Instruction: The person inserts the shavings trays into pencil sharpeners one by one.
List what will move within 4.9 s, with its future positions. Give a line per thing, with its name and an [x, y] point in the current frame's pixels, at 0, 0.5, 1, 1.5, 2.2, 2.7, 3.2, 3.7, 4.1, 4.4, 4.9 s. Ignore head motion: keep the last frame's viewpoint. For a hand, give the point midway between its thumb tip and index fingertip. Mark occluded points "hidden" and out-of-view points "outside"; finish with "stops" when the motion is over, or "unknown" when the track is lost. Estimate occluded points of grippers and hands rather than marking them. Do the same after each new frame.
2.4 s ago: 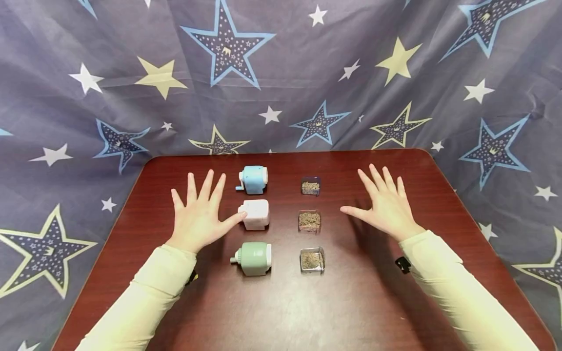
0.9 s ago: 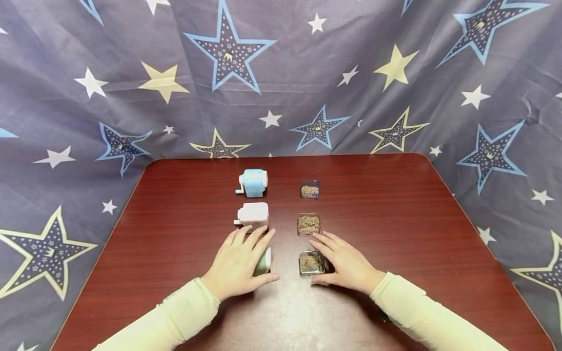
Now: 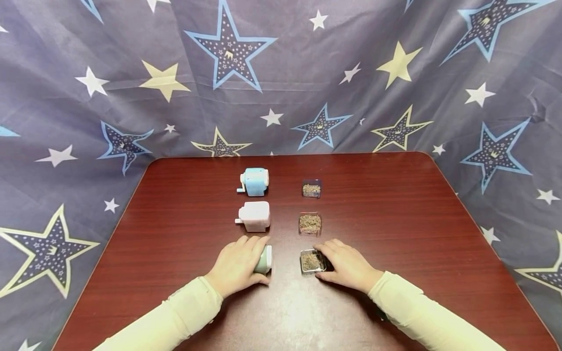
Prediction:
clear grey shavings tray: [312, 261] [310, 261] [299, 264] [291, 264] [283, 264] [279, 263] stops
right hand: [308, 258] [307, 259] [296, 263] [289, 262] [280, 263] [275, 262] [273, 262] [272, 262] [271, 261] [277, 260] [276, 260]

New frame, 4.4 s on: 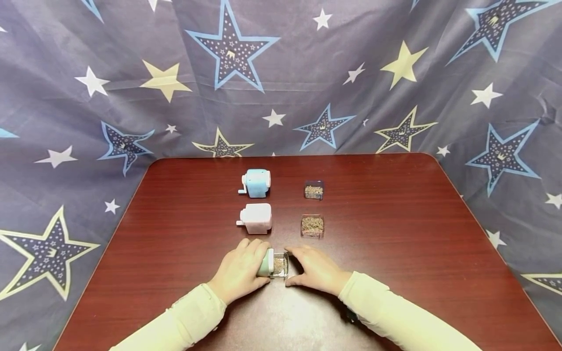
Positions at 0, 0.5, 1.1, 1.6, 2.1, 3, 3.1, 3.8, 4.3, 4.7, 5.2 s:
right hand: [278, 263] [278, 263] [276, 263] [272, 263] [270, 262] [268, 264] stops

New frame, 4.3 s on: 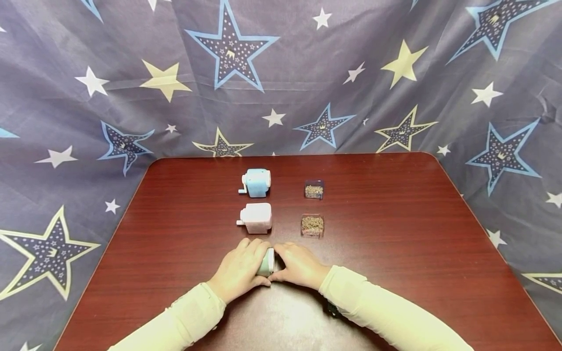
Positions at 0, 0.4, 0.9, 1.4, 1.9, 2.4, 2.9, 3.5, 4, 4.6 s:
left hand: [263, 264] [263, 264] [264, 264] [269, 256] [267, 239] [266, 220] stops
right hand: [264, 264] [264, 264] [264, 262] [270, 253] [281, 237] [293, 221] [302, 220] [308, 222] stops

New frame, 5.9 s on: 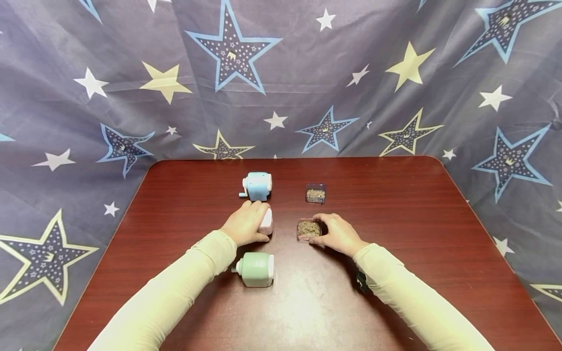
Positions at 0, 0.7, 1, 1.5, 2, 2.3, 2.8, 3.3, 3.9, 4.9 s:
clear pink shavings tray: [308, 230] [299, 230] [295, 229] [289, 229] [283, 229] [281, 229] [279, 229] [277, 228] stops
right hand: [304, 228] [295, 226] [290, 226] [284, 226] [278, 226] [276, 226] stops

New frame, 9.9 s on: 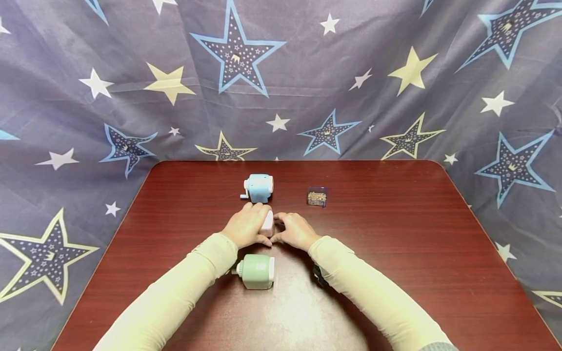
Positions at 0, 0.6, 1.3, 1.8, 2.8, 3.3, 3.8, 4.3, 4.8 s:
left hand: [264, 228] [264, 228] [265, 225] [268, 220] [261, 196] [261, 193] [263, 186] stops
right hand: [265, 228] [264, 227] [267, 227] [273, 216] [302, 187] [314, 191] stops

